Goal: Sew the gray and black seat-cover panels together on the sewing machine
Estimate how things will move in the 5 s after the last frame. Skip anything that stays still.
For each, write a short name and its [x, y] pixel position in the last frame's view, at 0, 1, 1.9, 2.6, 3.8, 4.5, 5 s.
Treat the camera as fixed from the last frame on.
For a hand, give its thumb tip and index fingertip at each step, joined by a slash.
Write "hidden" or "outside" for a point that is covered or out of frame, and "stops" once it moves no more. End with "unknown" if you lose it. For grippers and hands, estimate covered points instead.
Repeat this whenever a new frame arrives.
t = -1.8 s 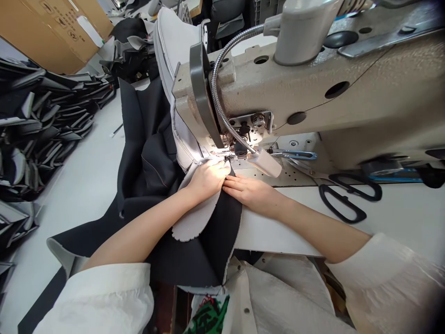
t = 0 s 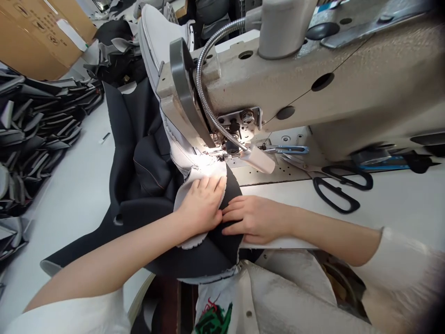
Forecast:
gray and black seat cover: [165, 172] [165, 165] [165, 159] [161, 161] [136, 169] [147, 171] [149, 172]
left hand: [217, 204]/[223, 176] [209, 190]/[219, 166] [214, 189]/[221, 171] [214, 176]/[218, 168] [144, 234]/[148, 237] [215, 180]/[216, 167] [207, 176]/[214, 176]
right hand: [237, 235]/[221, 234] [182, 249]/[192, 225] [216, 208]/[210, 199] [221, 188]/[216, 181] unknown

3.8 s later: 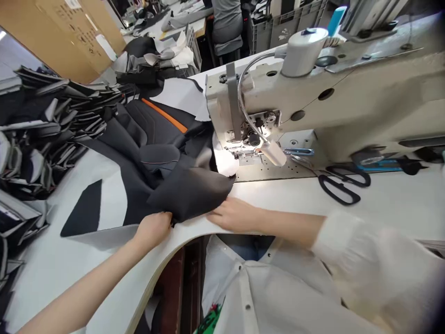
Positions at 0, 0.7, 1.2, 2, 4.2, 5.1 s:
gray and black seat cover: [160, 162] [176, 162] [177, 162] [180, 160] [176, 153] [175, 154]
left hand: [163, 220]/[166, 225] [231, 175]/[232, 165] [224, 172]/[229, 173] [229, 161]/[228, 162] [231, 168]/[224, 174] [228, 158]/[230, 156]

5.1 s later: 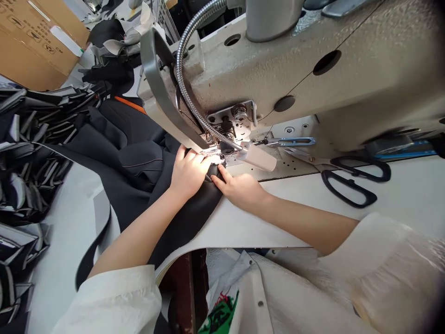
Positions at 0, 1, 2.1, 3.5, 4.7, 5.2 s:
gray and black seat cover: [143, 167] [142, 171] [136, 226] [119, 240] [142, 247] [148, 239]
left hand: [209, 161]/[212, 157] [217, 164]/[217, 166] [197, 265]/[194, 271] [131, 280]/[145, 275] [200, 178]/[219, 160] [203, 177]/[222, 165]
right hand: [228, 184]/[214, 176] [227, 181]/[217, 171] [218, 193]/[203, 180] unknown

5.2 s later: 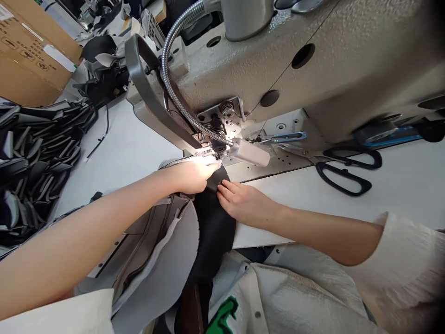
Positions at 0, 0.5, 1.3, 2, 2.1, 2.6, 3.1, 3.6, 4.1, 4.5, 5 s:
gray and black seat cover: [146, 246] [142, 254] [155, 247] [129, 275] [128, 274] [127, 251] [138, 245] [139, 240] [147, 220] [149, 206] [149, 203]
left hand: [200, 178]/[218, 166] [203, 187]/[216, 165] [215, 172]/[221, 162] [221, 272]/[211, 213] [208, 263]/[213, 212] [200, 220]/[195, 212] [200, 234]/[210, 236] [201, 231]/[203, 237] [207, 202]/[211, 206] [211, 182]/[218, 181] [211, 180]/[219, 179]
right hand: [227, 200]/[219, 193] [223, 224]/[206, 214] [213, 210]/[209, 205] outside/[195, 332] outside [224, 246]/[204, 240] [212, 257]/[198, 252] [219, 240]/[212, 233] [223, 209]/[215, 205] [225, 189]/[215, 186] [225, 183]/[216, 185]

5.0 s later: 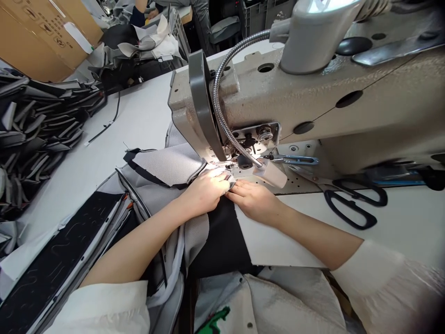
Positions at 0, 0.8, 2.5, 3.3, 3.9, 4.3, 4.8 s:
gray and black seat cover: [153, 204] [153, 208] [143, 218] [149, 208] [153, 218] stops
left hand: [218, 190]/[226, 190] [217, 191]/[227, 191] [202, 203]/[215, 200] [207, 193]/[216, 187] [217, 199]/[227, 182] [217, 198]/[221, 182] [221, 194]/[228, 175]
right hand: [233, 196]/[223, 195] [239, 180]/[231, 172] [193, 236]/[197, 221] [218, 220]/[215, 218] [230, 219]/[222, 210] [231, 217]/[224, 211] [232, 216]/[229, 215]

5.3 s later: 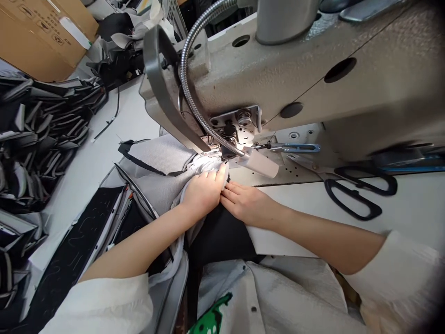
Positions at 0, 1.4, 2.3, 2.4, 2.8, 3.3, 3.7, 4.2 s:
left hand: [216, 182]/[222, 167] [214, 184]/[223, 167] [216, 183]/[225, 167] [216, 184]/[224, 167] [211, 179]/[222, 164] [212, 181]/[221, 167] [216, 174]/[222, 167] [205, 181]/[217, 177]
right hand: [227, 202]/[219, 195] [227, 201]/[221, 197] [228, 201]/[221, 196] [228, 201]/[221, 197] [227, 202]/[219, 195] [225, 206]/[214, 195] [233, 215]/[212, 204] [225, 219]/[208, 206]

